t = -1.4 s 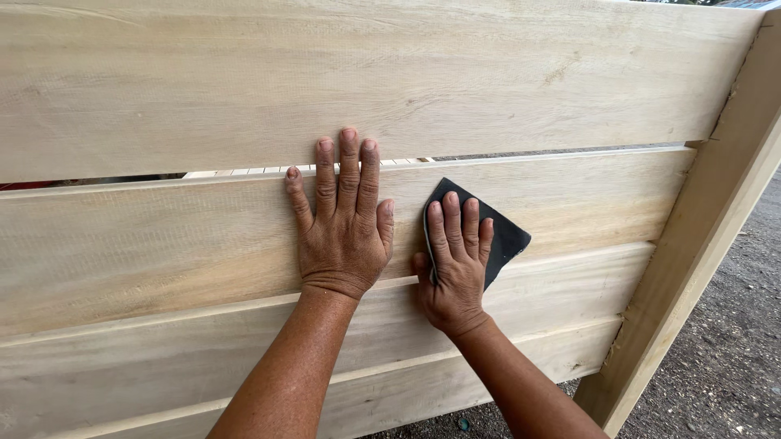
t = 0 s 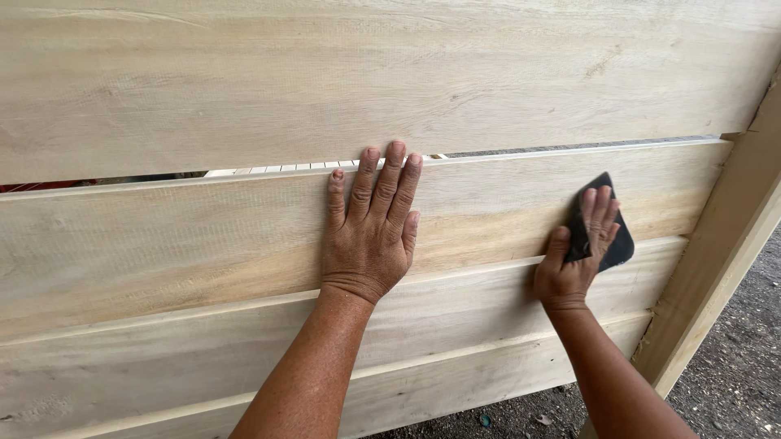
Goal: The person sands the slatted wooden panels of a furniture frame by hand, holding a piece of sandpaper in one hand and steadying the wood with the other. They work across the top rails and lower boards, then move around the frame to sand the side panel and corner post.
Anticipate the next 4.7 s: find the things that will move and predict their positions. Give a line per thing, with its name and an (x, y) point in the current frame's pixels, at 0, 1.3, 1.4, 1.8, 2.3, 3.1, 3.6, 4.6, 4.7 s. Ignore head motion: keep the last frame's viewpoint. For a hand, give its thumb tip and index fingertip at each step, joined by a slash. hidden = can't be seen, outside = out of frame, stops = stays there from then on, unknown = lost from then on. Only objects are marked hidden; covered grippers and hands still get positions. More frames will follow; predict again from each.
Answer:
dark gray sandpaper sheet: (600, 224) (664, 227) (603, 219) (662, 222) (594, 220) (479, 225) (424, 221) (441, 220) (359, 224)
left hand: (414, 212)/(415, 158) (409, 209)/(408, 156) (408, 209)/(407, 156) (409, 210)/(408, 157) (408, 212)/(409, 156) (402, 217)/(408, 162) (367, 246)/(363, 194) (268, 258)/(248, 204) (270, 258)/(248, 204)
right hand: (564, 225)/(591, 189) (647, 198)/(691, 183) (564, 218)/(597, 186) (644, 190)/(685, 172) (555, 213)/(581, 176) (439, 232)/(457, 192) (385, 222)/(396, 179) (398, 203)/(432, 164) (311, 230)/(322, 183)

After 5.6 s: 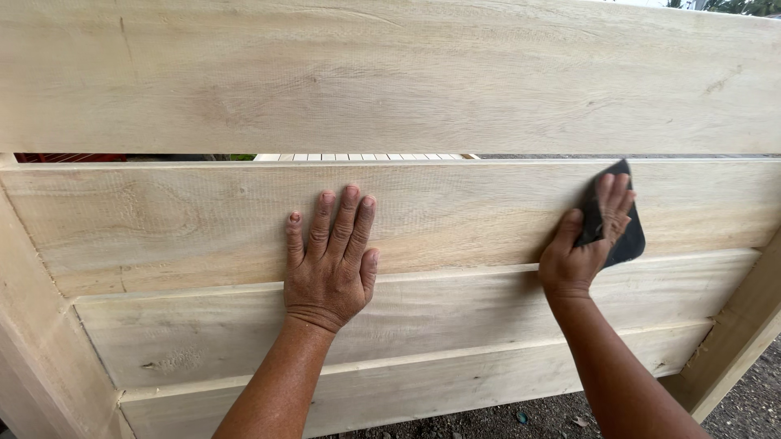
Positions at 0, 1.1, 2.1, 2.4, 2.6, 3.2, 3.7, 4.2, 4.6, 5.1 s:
dark gray sandpaper sheet: (610, 217) (592, 228) (423, 261) (444, 266) (396, 262) (410, 251) (381, 247) (376, 249) (539, 233) (579, 203)
left hand: (374, 247)/(369, 199) (328, 242)/(303, 187) (290, 244)/(283, 194) (282, 244)/(281, 196) (279, 246)/(278, 198) (273, 248)/(275, 201) (273, 249)/(275, 201) (274, 248)/(274, 201) (329, 176)/(309, 122) (321, 177)/(302, 119)
right hand: (577, 202)/(608, 167) (549, 212)/(582, 180) (389, 305)/(361, 265) (416, 303)/(381, 270) (383, 304)/(339, 269) (390, 294)/(350, 256) (355, 295)/(319, 249) (354, 287)/(320, 247) (489, 240)/(506, 199) (529, 218)/(538, 174)

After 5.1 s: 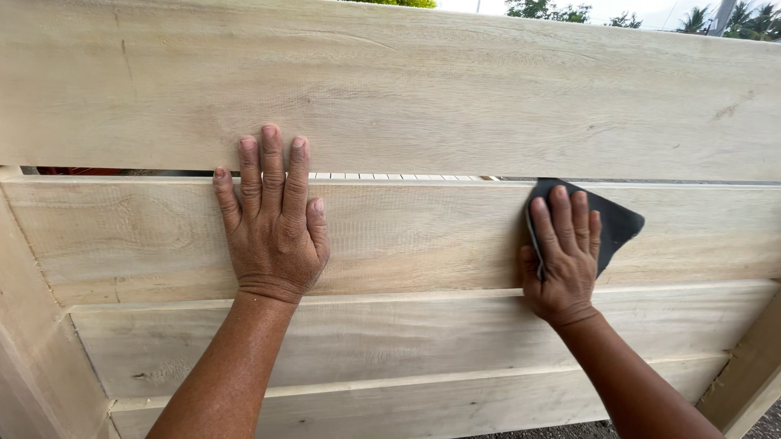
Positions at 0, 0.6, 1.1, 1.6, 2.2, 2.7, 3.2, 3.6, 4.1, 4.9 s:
dark gray sandpaper sheet: (580, 228) (470, 230) (419, 241) (567, 244) (612, 252) (640, 238) (399, 243) (523, 244) (412, 251) (297, 236)
left hand: (315, 196)/(297, 139) (317, 197)/(296, 141) (315, 196)/(297, 142) (308, 200)/(295, 143) (301, 199)/(291, 145) (300, 200)/(290, 145) (306, 201)/(293, 147) (261, 205)/(213, 153) (159, 218)/(115, 168) (141, 247)/(108, 194)
right hand: (528, 241)/(537, 197) (433, 251)/(424, 209) (368, 259)/(372, 210) (523, 226)/(567, 194) (565, 246)/(593, 210) (594, 230)/(625, 191) (366, 262)/(358, 215) (472, 250)/(495, 209) (365, 287)/(342, 241) (259, 279)/(221, 231)

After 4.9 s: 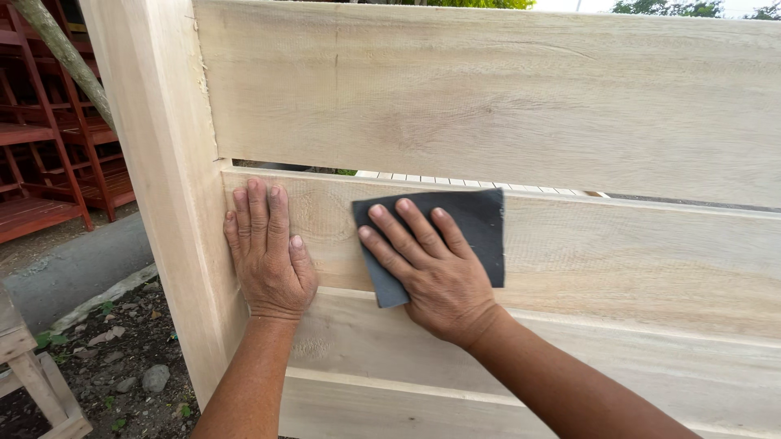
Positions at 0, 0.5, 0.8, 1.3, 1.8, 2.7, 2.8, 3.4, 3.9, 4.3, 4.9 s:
dark gray sandpaper sheet: (432, 243) (438, 290) (417, 293) (421, 288) (540, 278) (728, 326) outside outside outside outside outside
left hand: (294, 237)/(277, 189) (290, 243)/(275, 196) (288, 244)/(276, 197) (287, 245)/(274, 198) (289, 242)/(267, 196) (622, 302)/(646, 253) (619, 308)/(648, 261) (604, 303)/(621, 255) (623, 308)/(610, 259) (624, 309)/(610, 260) (625, 309)/(616, 261)
right hand: (392, 280)/(365, 231) (423, 325)/(373, 296) (400, 327)/(355, 295) (405, 324)/(365, 287) (484, 302)/(482, 252) (665, 334)/(691, 295) (755, 354)/outside outside outside outside outside

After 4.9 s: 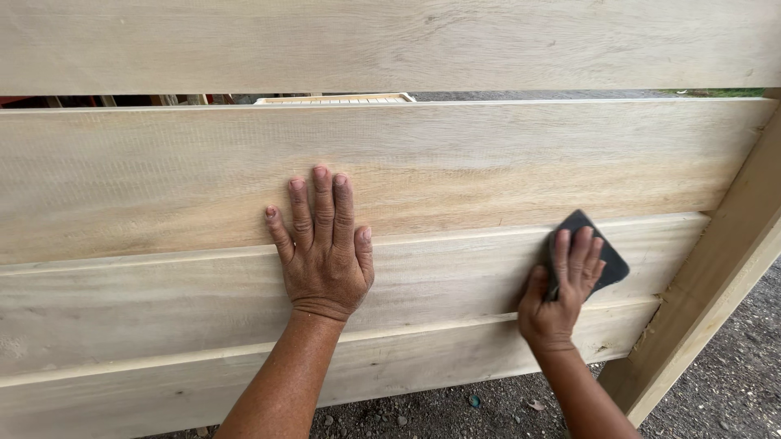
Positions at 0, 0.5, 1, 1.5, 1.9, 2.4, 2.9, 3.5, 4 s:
dark gray sandpaper sheet: (586, 257) (446, 286) (492, 273) (499, 271) (572, 270) (519, 293) (477, 325) (524, 272) (495, 274)
left hand: (364, 226)/(340, 179) (362, 225)/(342, 176) (364, 224)/(346, 176) (367, 223)/(349, 176) (347, 247)/(350, 201) (323, 267)/(333, 227) (323, 268)/(332, 229) (308, 283)/(315, 240) (267, 295)/(243, 248)
right hand: (539, 265)/(560, 232) (416, 296)/(411, 263) (448, 279)/(465, 245) (455, 269)/(483, 236) (529, 262)/(561, 230) (479, 299)/(488, 263) (441, 332)/(445, 298) (488, 265)/(515, 232) (454, 276)/(470, 239)

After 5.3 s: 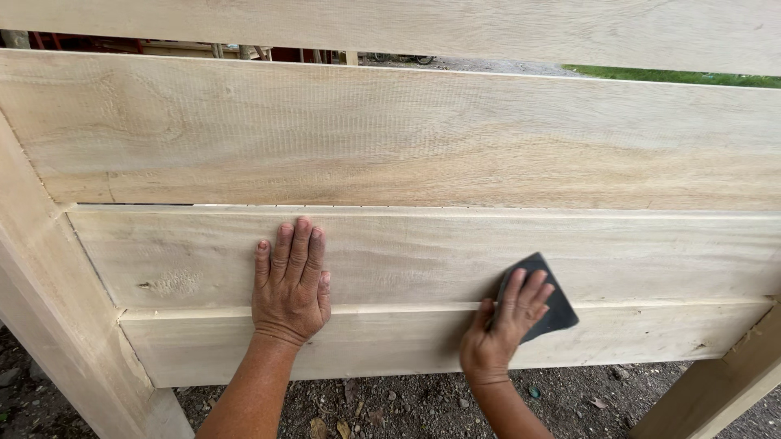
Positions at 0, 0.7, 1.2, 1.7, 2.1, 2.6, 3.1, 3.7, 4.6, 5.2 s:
dark gray sandpaper sheet: (536, 300) (497, 314) (594, 319) (617, 320) (691, 315) (691, 313) (734, 312) (739, 316) (748, 309) (711, 317)
left hand: (323, 269)/(316, 225) (370, 257)/(338, 219) (543, 274)/(561, 230) (537, 273)/(555, 232) stops
right hand: (493, 297)/(522, 270) (469, 321)/(472, 288) (563, 311)/(596, 290) (590, 306)/(627, 296) (679, 287)/(717, 291) (678, 292)/(714, 307) (730, 288)/(771, 282) (728, 301)/(740, 310) (731, 293)/(772, 277) (690, 309)/(726, 295)

